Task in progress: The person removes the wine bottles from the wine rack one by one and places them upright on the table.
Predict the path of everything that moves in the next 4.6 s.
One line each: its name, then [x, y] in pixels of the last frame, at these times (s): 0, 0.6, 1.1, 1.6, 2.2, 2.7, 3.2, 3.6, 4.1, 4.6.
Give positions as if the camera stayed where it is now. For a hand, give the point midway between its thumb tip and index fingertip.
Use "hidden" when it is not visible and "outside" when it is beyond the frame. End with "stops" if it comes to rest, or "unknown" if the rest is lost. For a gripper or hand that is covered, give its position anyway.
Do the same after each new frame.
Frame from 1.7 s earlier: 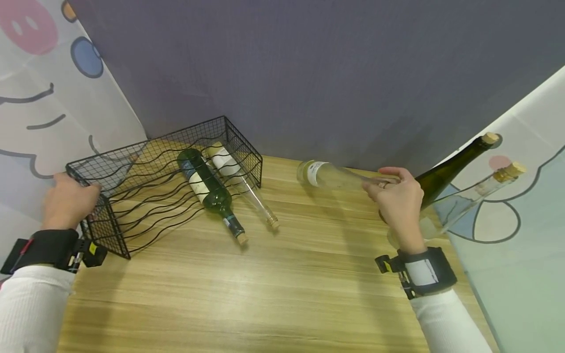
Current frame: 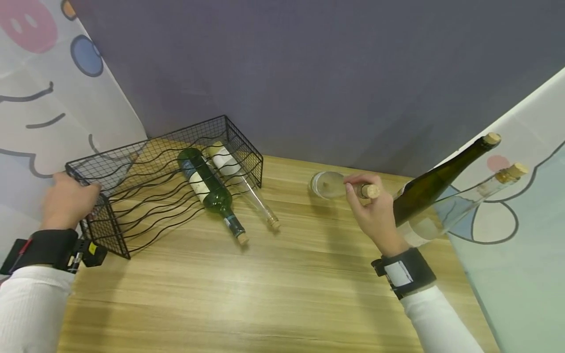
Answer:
clear wine bottle with white label: [337, 186] [335, 187] [337, 183] [345, 190] [346, 201] [346, 201] [362, 206] [372, 207] [384, 210] [414, 220]
right hand: [354, 184] [344, 182] [352, 170] [364, 161] [362, 160] [365, 162] [386, 165] [398, 167] [415, 170] [450, 181]

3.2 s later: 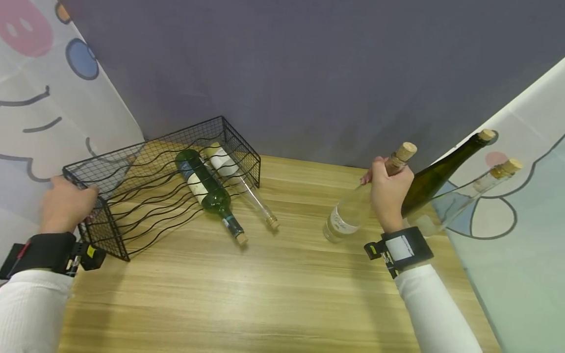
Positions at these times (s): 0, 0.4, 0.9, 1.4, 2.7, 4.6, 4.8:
clear wine bottle with white label: [359, 204] [369, 205] [381, 208] [411, 217] [438, 238] [446, 240] [446, 240]
right hand: [382, 164] [394, 164] [411, 168] [445, 178] [487, 203] unknown

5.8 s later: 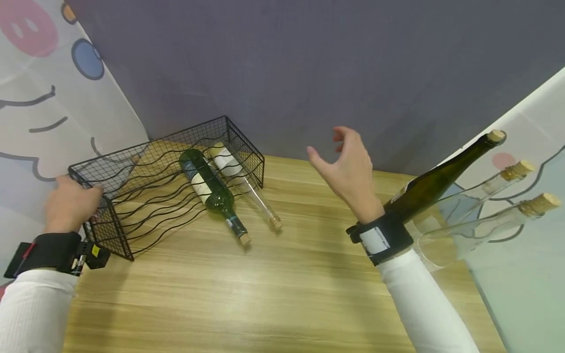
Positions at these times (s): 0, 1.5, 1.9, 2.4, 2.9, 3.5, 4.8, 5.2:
clear wine bottle with white and gold label: [244, 182] [243, 181] [243, 181] [245, 183] [247, 185] [249, 186] [256, 190] [258, 191]
right hand: [323, 137] [263, 205] [264, 208] [264, 213] [265, 215] [268, 218] [276, 221] [278, 221]

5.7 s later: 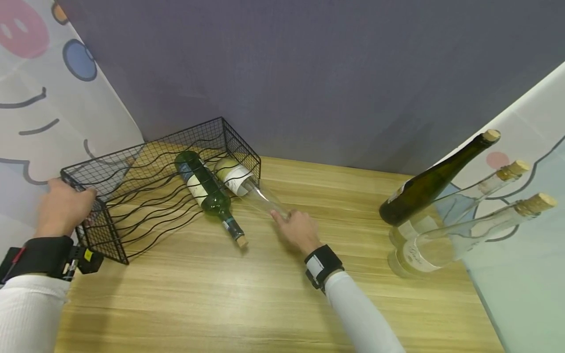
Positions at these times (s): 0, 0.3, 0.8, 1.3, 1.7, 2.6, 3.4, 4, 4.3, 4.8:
clear wine bottle with white and gold label: [257, 194] [259, 194] [266, 197] [271, 199] [275, 202] [285, 208] [294, 196] [289, 185] [296, 180] [303, 176]
right hand: [278, 223] [283, 222] [290, 223] [297, 225] [304, 228] [320, 232] [331, 228] [325, 219] [332, 216] [339, 210]

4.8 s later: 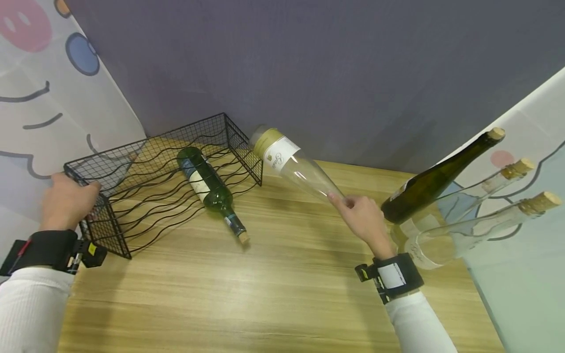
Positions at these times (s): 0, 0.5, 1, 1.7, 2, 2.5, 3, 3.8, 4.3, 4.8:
clear wine bottle with white and gold label: [305, 174] [315, 171] [324, 174] [331, 186] [330, 187] [330, 188] [329, 190] [330, 185] [338, 178] [347, 181]
right hand: [342, 208] [343, 200] [353, 208] [356, 215] [354, 216] [353, 217] [349, 223] [354, 197] [382, 173] [401, 172]

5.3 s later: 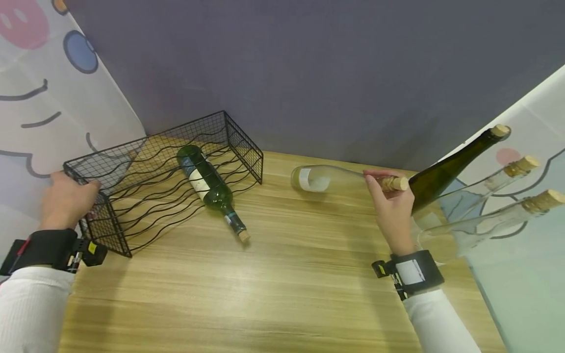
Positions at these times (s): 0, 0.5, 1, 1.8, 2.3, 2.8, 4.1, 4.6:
clear wine bottle with white and gold label: [339, 180] [330, 191] [338, 197] [333, 197] [328, 203] [327, 206] stops
right hand: [373, 176] [340, 188] [343, 200] [341, 197] [331, 195] [336, 185] [326, 172] [325, 173]

